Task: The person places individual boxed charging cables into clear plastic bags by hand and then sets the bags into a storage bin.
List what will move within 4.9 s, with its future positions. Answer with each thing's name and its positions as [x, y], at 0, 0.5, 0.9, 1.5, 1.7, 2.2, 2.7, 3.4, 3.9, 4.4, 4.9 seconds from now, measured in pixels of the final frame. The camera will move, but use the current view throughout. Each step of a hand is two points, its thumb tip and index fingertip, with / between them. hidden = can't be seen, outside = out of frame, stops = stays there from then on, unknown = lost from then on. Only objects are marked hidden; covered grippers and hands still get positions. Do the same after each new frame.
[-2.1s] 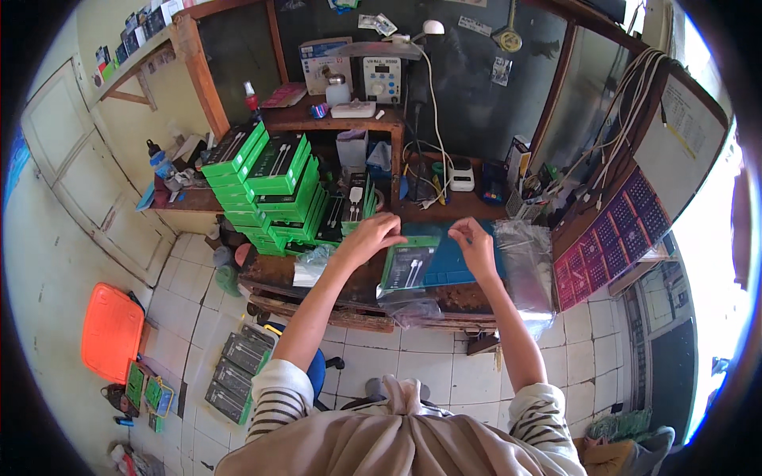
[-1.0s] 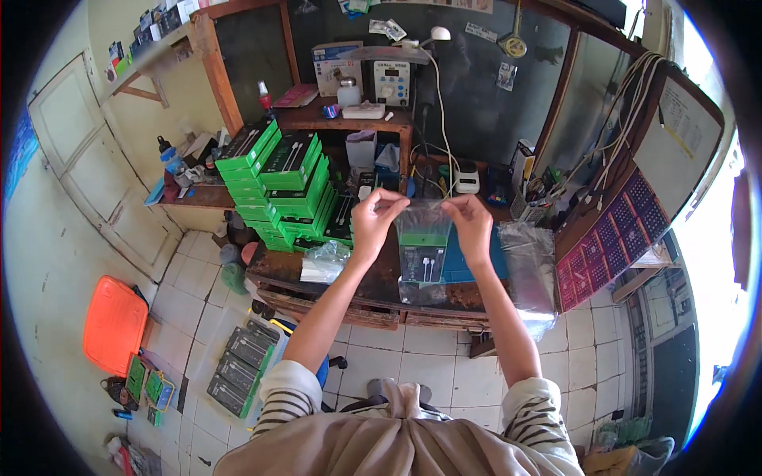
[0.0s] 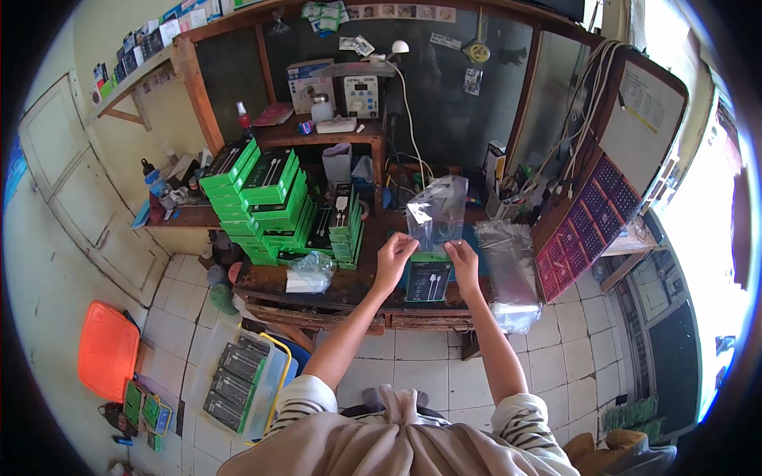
green and black cable box: [429, 277] [427, 262] [423, 262] [419, 252] [425, 256] [415, 260] [277, 355] [218, 410] stops
clear plastic bag: [432, 238] [429, 230] [424, 236] [419, 251] [425, 255] [415, 260] [277, 355] [218, 410] stops
left hand: [414, 240]/[411, 241] [409, 219]/[404, 223] [406, 226]/[398, 227] [419, 244]/[412, 217] [420, 256]/[410, 235] [401, 281]/[389, 271] [264, 390]/[253, 386] [220, 433]/[192, 425] [211, 413]/[194, 394] [221, 406]/[200, 389] [210, 307]/[181, 285]
right hand: [445, 243]/[446, 245] [449, 224]/[451, 232] [445, 231]/[446, 242] [430, 222]/[437, 204] [428, 247]/[432, 225] [415, 274]/[420, 264] [270, 368]/[277, 360] [204, 412]/[216, 408] [234, 400]/[209, 392] [232, 398]/[213, 384] [218, 287]/[214, 274]

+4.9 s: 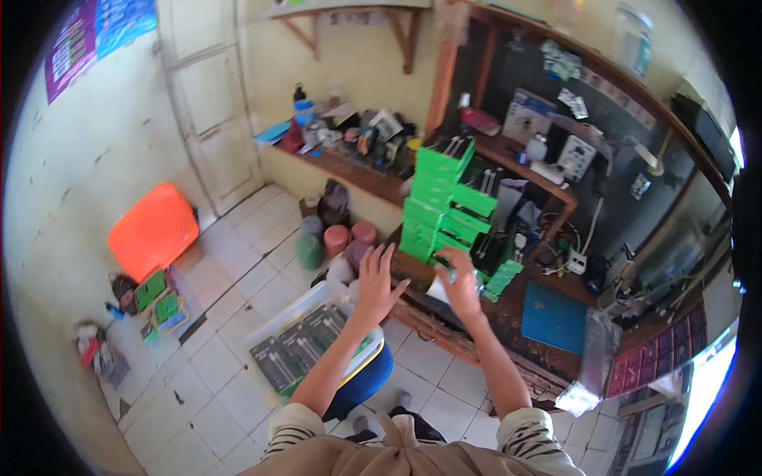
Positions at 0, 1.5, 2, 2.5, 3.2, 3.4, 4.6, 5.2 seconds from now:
green and black cable box: [479, 186] [544, 305] [550, 322] stops
clear plastic bag: hidden hidden hidden [617, 351] [630, 345] [620, 332] [547, 313] [549, 307]
left hand: [404, 283]/[389, 246] [549, 312]/[548, 293] [562, 335]/[563, 319] [609, 366]/[617, 352] [630, 326]/[627, 325] [622, 310]/[618, 312] [565, 283]/[562, 276] [561, 279]/[560, 272]
right hand: [436, 270]/[440, 256] [555, 322]/[564, 314] [571, 344]/[577, 337] [608, 366]/[615, 362] [628, 355]/[648, 340] [622, 342]/[643, 325] [572, 290]/[574, 288] [571, 291]/[572, 290]

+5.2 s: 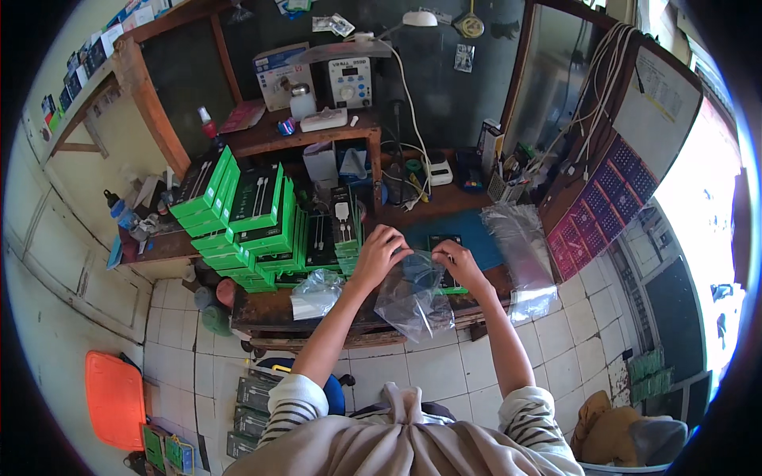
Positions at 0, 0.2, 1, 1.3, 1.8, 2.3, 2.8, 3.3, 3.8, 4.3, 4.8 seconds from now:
green and black cable box: [448, 264] [448, 264] [448, 259] [445, 257] [479, 230] [486, 199] [487, 213] [484, 220] [475, 231] [499, 204] [488, 222]
clear plastic bag: [414, 296] [410, 299] [417, 305] [415, 310] [431, 306] [486, 296] [484, 304] [475, 306] [458, 306] [457, 304] [456, 290]
left hand: [409, 255]/[402, 248] [404, 251]/[394, 248] [411, 272]/[405, 268] [411, 272]/[405, 267] [427, 272]/[422, 264] [486, 257]/[481, 251] [486, 260]/[481, 253] [470, 261]/[470, 255] [461, 256]/[458, 250] [467, 255]/[460, 249] [451, 234]/[442, 237]
right hand: [434, 257]/[436, 253] [434, 264]/[435, 262] [443, 273]/[468, 253] [432, 278]/[463, 251] [483, 243]/[480, 241] [508, 221]/[508, 206] [515, 243]/[509, 226] [511, 252]/[506, 229] [501, 259]/[503, 230] [520, 216]/[514, 210] [511, 231]/[498, 229]

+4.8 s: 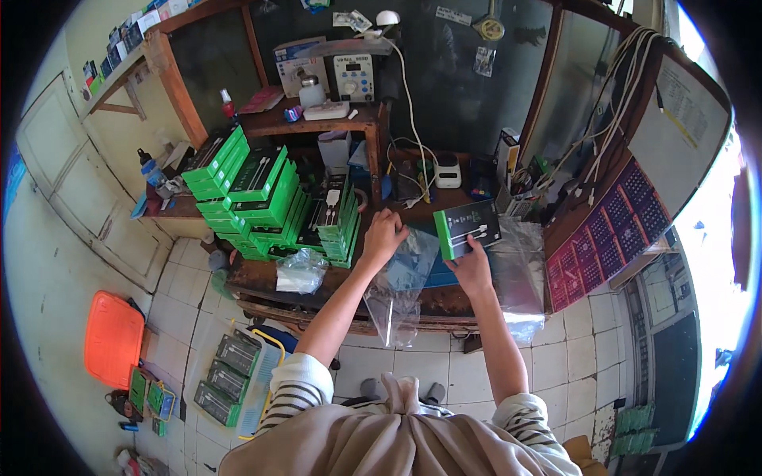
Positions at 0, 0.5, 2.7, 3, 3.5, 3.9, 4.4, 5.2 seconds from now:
green and black cable box: [467, 228] [449, 225] [470, 213] [467, 215] [455, 220] [445, 220] [430, 207] [421, 228]
clear plastic bag: [400, 286] [396, 282] [431, 281] [428, 283] [426, 289] [418, 286] [415, 285] [417, 276]
left hand: [406, 229]/[395, 230] [394, 232]/[383, 228] [422, 239]/[420, 231] [418, 242]/[418, 237] [418, 257]/[413, 252] [415, 251]/[408, 229] [417, 238]/[395, 203] [412, 232]/[406, 197]
right hand: [467, 237]/[459, 233] [445, 233]/[445, 231] [469, 233]/[468, 217] [469, 236]/[465, 218] [456, 240]/[456, 222] [448, 241]/[453, 222] [436, 242]/[450, 208] [435, 230]/[442, 198]

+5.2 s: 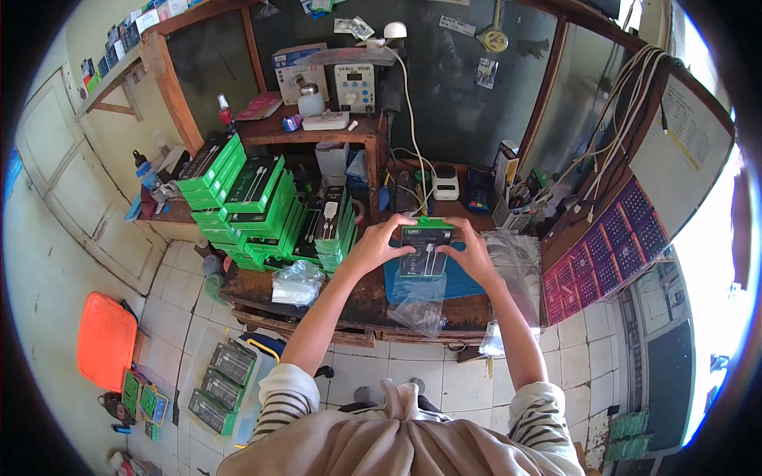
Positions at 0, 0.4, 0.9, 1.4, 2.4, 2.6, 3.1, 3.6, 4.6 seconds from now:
green and black cable box: [425, 248] [421, 257] [419, 262] [420, 275] [433, 279] [434, 282] [431, 263] [422, 257] [414, 256]
clear plastic bag: [419, 295] [419, 285] [416, 286] [419, 288] [440, 247] [443, 248] [437, 227] [426, 219] [414, 256]
left hand: [415, 251]/[410, 216] [411, 251]/[408, 241] [396, 256]/[393, 240] [406, 257]/[405, 236] [424, 203]/[416, 196] [433, 236]/[427, 217] [423, 219]/[425, 222] [410, 207]/[406, 214] [414, 259]/[407, 238]
right hand: [439, 249]/[447, 217] [437, 252]/[442, 244] [441, 256]/[449, 252] [441, 255]/[449, 251] [474, 200]/[475, 202] [476, 204]/[477, 201] [455, 226]/[455, 227] [451, 214]/[453, 224] [425, 255]/[427, 224]

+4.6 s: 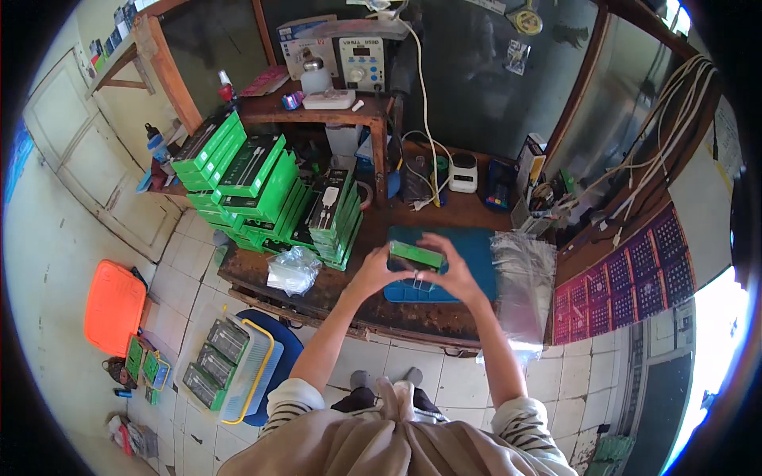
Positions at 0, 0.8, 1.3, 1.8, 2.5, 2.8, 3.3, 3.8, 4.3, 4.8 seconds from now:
green and black cable box: [414, 265] [292, 350] [209, 392] [207, 364] stops
clear plastic bag: [414, 265] [291, 348] [209, 392] [207, 364] stops
left hand: [411, 273]/[406, 247] [266, 395]/[250, 382] [194, 430]/[190, 426] [202, 392]/[176, 373] [203, 376]/[183, 351] [202, 377]/[188, 356] [193, 348]/[168, 325] [202, 247]/[174, 226] [214, 218]/[189, 198] [203, 230]/[179, 211]
right hand: [421, 273]/[428, 237] [281, 380]/[289, 366] [202, 413]/[205, 399] [200, 371]/[202, 360] [215, 358]/[193, 342] [219, 361]/[199, 351] [194, 342]/[188, 332] [208, 217]/[234, 198] [229, 184]/[254, 172] [222, 214]/[241, 190]

